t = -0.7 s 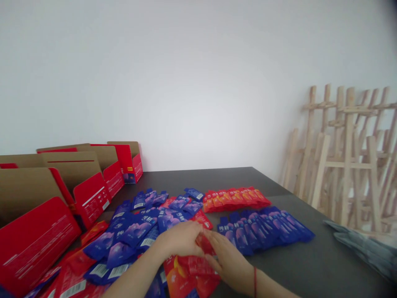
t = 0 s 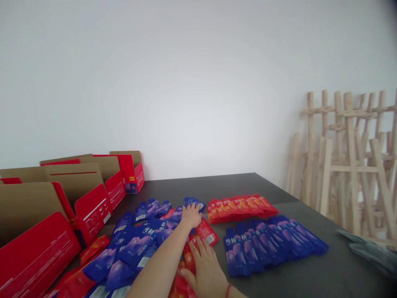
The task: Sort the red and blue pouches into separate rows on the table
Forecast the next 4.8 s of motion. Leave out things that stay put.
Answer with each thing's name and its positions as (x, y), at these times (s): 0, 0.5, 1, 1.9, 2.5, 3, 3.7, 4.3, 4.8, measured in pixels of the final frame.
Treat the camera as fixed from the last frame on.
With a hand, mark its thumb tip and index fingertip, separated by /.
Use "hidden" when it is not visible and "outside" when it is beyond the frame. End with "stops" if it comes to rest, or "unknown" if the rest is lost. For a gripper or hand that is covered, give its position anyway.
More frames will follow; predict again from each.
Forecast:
red pouch: (207, 233) (207, 233) (184, 226) (191, 229) (202, 242) (207, 258) (200, 216) (201, 216) (203, 218)
red pouch: hidden hidden (195, 294) (195, 294) (195, 294) (195, 294) (195, 294) (203, 294) (200, 260)
pile of red and blue pouches: (138, 250) (125, 247) (113, 255) (119, 260) stops
left hand: (202, 213)/(200, 205) (186, 217)/(186, 208) (177, 217)/(179, 210) (189, 234)/(197, 220) (204, 237)/(203, 229) (206, 238)/(204, 253) (202, 253)/(204, 251) outside/(201, 287) (208, 251)/(208, 254)
right hand: (180, 273)/(190, 244) (157, 275)/(173, 245) (170, 248)/(175, 231) unknown

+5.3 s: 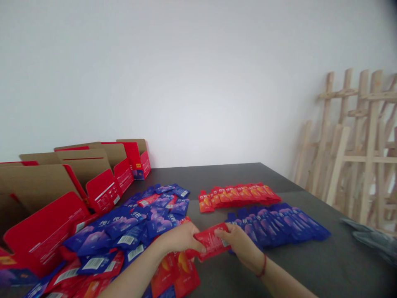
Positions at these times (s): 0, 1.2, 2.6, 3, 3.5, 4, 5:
red pouch: (212, 241) (208, 212) (205, 205) stops
red pouch: (186, 223) (192, 235) (199, 233) (203, 220) (202, 228) (209, 241) (205, 258)
left hand: (204, 253)/(199, 256) (190, 223)/(194, 227) (196, 241)/(197, 237) (198, 220)/(199, 226) (190, 236)/(194, 234) (192, 240)/(192, 248) (204, 250)/(193, 255)
right hand: (214, 232)/(212, 238) (211, 218)/(202, 208) (199, 215)/(204, 199) (210, 212)/(200, 207) (207, 228)/(200, 226) (210, 248)/(200, 238) (224, 267)/(207, 256)

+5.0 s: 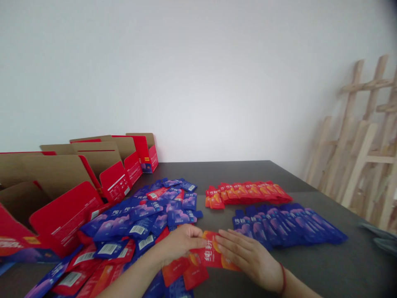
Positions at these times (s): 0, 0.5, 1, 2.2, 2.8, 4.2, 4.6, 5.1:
red pouch: (215, 252) (216, 243) (223, 216) (213, 190) (212, 198) stops
red pouch: (174, 269) (174, 269) (174, 269) (174, 269) (174, 269) (174, 269) (165, 280) (176, 275)
left hand: (212, 244)/(201, 247) (199, 242)/(213, 231) (199, 213)/(206, 207) (213, 201)/(211, 200) (195, 200)/(198, 197) (181, 220)/(184, 216) (178, 231)/(185, 225) (182, 237)/(189, 236)
right hand: (232, 261)/(215, 249) (226, 251)/(212, 240) (235, 223)/(224, 213) (211, 199)/(210, 190) (209, 206)/(212, 191) (183, 283)/(176, 247) (171, 287)/(162, 261) (195, 275)/(177, 267)

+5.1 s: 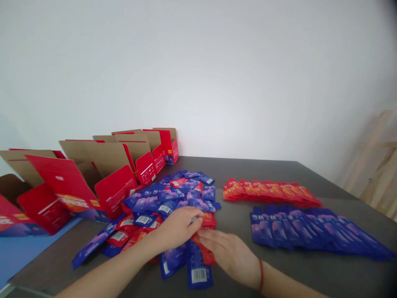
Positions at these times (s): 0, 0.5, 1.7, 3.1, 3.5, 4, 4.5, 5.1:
red pouch: (202, 240) (230, 240) (241, 238) (232, 188) (232, 191) (230, 191) (233, 189) (233, 189)
blue pouch: hidden hidden (212, 205) (212, 205) (212, 205) (217, 203) (217, 196) (260, 207)
left hand: (202, 219)/(207, 219) (224, 245)/(220, 252) (235, 243)/(233, 255) (229, 197)/(231, 193) (217, 193)/(220, 194) (217, 200)/(211, 193) (207, 193)/(208, 195) (225, 220)/(221, 211)
right hand: (212, 252)/(197, 242) (249, 221)/(235, 227) (250, 231)/(238, 226) (235, 196)/(237, 185) (235, 197)/(238, 185) (226, 199)/(229, 185) (216, 203)/(214, 191) (227, 200)/(225, 204)

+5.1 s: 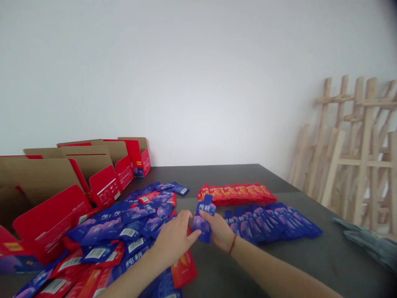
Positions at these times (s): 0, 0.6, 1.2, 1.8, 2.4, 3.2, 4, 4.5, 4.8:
blue pouch: (203, 219) (214, 237) (243, 251) (243, 229) (237, 228) (233, 229) (230, 227) stops
blue pouch: hidden (169, 229) (169, 229) (169, 229) (169, 229) (172, 224) (202, 224) (204, 241) (206, 241)
left hand: (198, 232)/(194, 222) (216, 251)/(209, 266) (211, 247)/(212, 240) (238, 246)/(235, 232) (233, 247)/(234, 233) (182, 232)/(178, 220) (205, 230)/(203, 206) (205, 223)/(200, 229) (209, 223)/(204, 227)
right hand: (199, 211)/(198, 215) (209, 244)/(209, 243) (243, 259)/(238, 223) (244, 224)/(237, 213) (239, 244)/(234, 224) (236, 251)/(235, 225) (194, 252)/(190, 234) (211, 248)/(206, 247) (215, 263)/(202, 239)

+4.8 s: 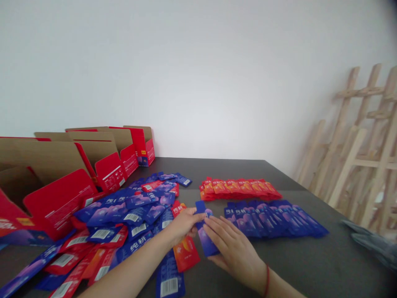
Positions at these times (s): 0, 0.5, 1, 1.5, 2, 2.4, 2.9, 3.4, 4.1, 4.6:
blue pouch: (207, 232) (211, 243) (233, 231) (232, 223) (233, 222) (232, 222) (230, 221) (231, 220) (240, 220) (234, 221)
left hand: (211, 215)/(205, 218) (211, 223)/(207, 225) (197, 209)/(199, 210) (193, 206)/(196, 209) (191, 211)/(193, 213) (189, 222)/(187, 211) (224, 250)/(223, 221) (238, 240)/(237, 219) (241, 242)/(241, 218) (204, 195)/(207, 194)
right hand: (215, 254)/(203, 230) (219, 257)/(204, 244) (242, 237)/(226, 227) (240, 230)/(227, 221) (236, 244)/(226, 223) (234, 248)/(225, 221) (282, 216)/(281, 220) (260, 221)/(256, 210) (246, 242)/(240, 214) (184, 237)/(180, 216)

